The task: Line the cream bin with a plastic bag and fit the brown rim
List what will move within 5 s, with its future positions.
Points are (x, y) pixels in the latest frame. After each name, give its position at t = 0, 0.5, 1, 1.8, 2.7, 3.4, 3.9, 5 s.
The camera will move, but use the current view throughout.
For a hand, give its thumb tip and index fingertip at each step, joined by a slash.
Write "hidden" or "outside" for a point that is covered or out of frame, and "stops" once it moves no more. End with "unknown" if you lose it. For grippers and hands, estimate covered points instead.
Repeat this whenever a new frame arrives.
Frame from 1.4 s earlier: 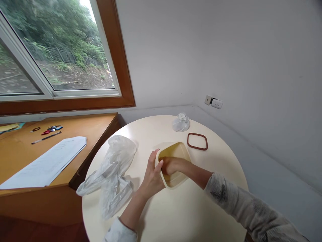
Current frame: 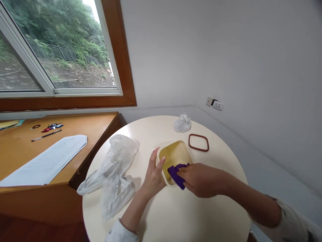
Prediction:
cream plastic bin: (174, 161) (174, 149) (164, 151) (171, 157) (169, 155) (166, 150) (170, 157) (171, 157)
purple cloth: (178, 175) (168, 163) (155, 163) hidden (177, 159) (161, 167) (167, 168) (181, 166)
left hand: (175, 177)/(165, 156) (168, 168)/(152, 150) (165, 166)/(147, 154) (172, 172)/(160, 155) (171, 172)/(154, 150) (164, 166)/(152, 153) (168, 170)/(167, 157) (172, 176)/(161, 152)
right hand: (187, 185)/(181, 182) (176, 170)/(170, 165) (158, 169)/(153, 166) unknown

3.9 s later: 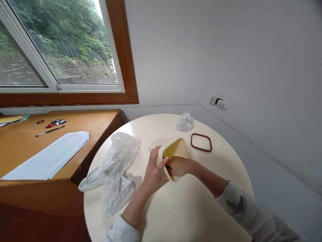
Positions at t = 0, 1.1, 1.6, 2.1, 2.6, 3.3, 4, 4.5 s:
purple cloth: (168, 167) (183, 167) (171, 164) (167, 167) (169, 168) (172, 170) (212, 156) (198, 154)
left hand: (169, 170)/(169, 157) (173, 177)/(163, 152) (170, 168)/(159, 149) (170, 168)/(156, 152) (171, 170)/(166, 157) (172, 169)/(164, 153) (177, 174)/(157, 150) (178, 176)/(154, 149)
right hand: (167, 170)/(167, 171) (190, 173)/(178, 167) (176, 169)/(171, 169) (170, 169)/(171, 177) (165, 172)/(160, 166) (178, 176)/(168, 176) (215, 157)/(209, 151) (200, 154)/(194, 150)

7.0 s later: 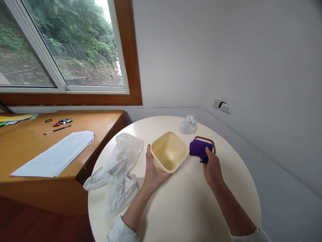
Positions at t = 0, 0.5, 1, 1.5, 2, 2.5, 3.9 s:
cream plastic bin: (169, 153) (167, 151) (164, 149) (166, 149) (161, 142) stops
purple cloth: (200, 149) (178, 161) (186, 177) (191, 165) (190, 165) hidden (200, 152)
right hand: (205, 148)/(200, 150) (180, 173)/(175, 157) (192, 166)/(192, 179) (192, 157)/(193, 160) (191, 159)/(189, 161) unknown

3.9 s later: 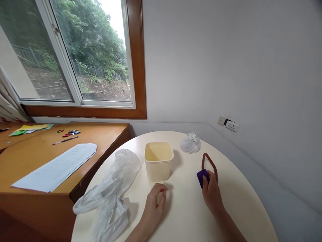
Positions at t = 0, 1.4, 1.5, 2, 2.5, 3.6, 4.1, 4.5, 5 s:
purple cloth: (203, 177) (189, 224) (189, 226) (184, 226) (188, 225) (189, 213) (199, 185) (181, 188) (184, 204)
brown bin rim: (210, 169) (187, 198) (187, 200) (188, 194) (183, 201) (177, 201) (177, 204) (173, 207) (168, 198)
left hand: (164, 193)/(168, 192) (174, 198)/(172, 207) (174, 199)/(174, 207) (174, 199)/(179, 195) (166, 190)/(174, 186) (161, 184)/(164, 190) (163, 185)/(166, 192) (162, 187)/(159, 200) (153, 186)/(151, 201)
right hand: (204, 176)/(204, 173) (192, 225)/(185, 218) (191, 225)/(185, 218) (188, 227)/(182, 214) (194, 219)/(187, 217) (195, 219)/(184, 213) (203, 191)/(198, 177) (185, 187)/(178, 179) (184, 199)/(181, 200)

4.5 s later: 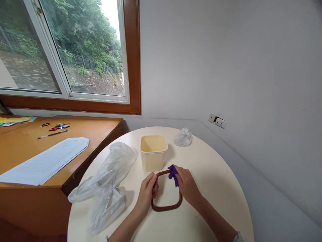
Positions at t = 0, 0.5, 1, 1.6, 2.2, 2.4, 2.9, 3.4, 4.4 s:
purple cloth: (174, 174) (176, 188) (195, 171) (202, 169) (203, 166) (202, 166) (206, 169) stops
brown bin rim: (167, 190) (160, 182) (167, 181) (173, 178) (179, 177) (180, 177) (180, 173) (186, 168) (207, 170)
left hand: (157, 174)/(154, 185) (149, 173)/(147, 185) (150, 171)/(151, 182) (152, 170)/(153, 182) (156, 170)/(159, 177) (157, 171)/(161, 177) (159, 172)/(163, 176) (161, 173)/(164, 170) (167, 182)/(165, 190)
right hand: (177, 174)/(171, 167) (176, 184)/(174, 185) (199, 168)/(193, 168) (204, 164)/(201, 165) (205, 161)/(205, 157) (204, 162)/(205, 157) (194, 167)/(192, 162) (198, 168)/(194, 162) (218, 172)/(219, 170)

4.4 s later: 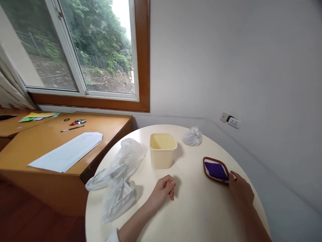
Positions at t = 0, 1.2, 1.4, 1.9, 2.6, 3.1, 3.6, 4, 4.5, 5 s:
loose white plastic bag: (119, 178) (124, 178) (133, 174) (153, 173) (167, 180) (169, 188) (170, 187) (165, 184) (172, 179) (166, 188)
left hand: (177, 180)/(174, 188) (101, 167)/(100, 169) (94, 158)/(93, 157) (104, 143)/(104, 144) (168, 178)/(169, 136) (138, 190)/(145, 191) (154, 209)/(154, 166) (142, 199)/(151, 170) (133, 189)/(146, 184) (131, 195)/(149, 184)
right hand: (230, 174)/(231, 172) (154, 189)/(151, 190) (176, 179)/(178, 180) (198, 165)/(193, 158) (175, 168)/(173, 160) (201, 169)/(198, 166) (195, 175)/(195, 161) (191, 188)/(180, 178) (210, 178)/(205, 170) (188, 193)/(177, 176)

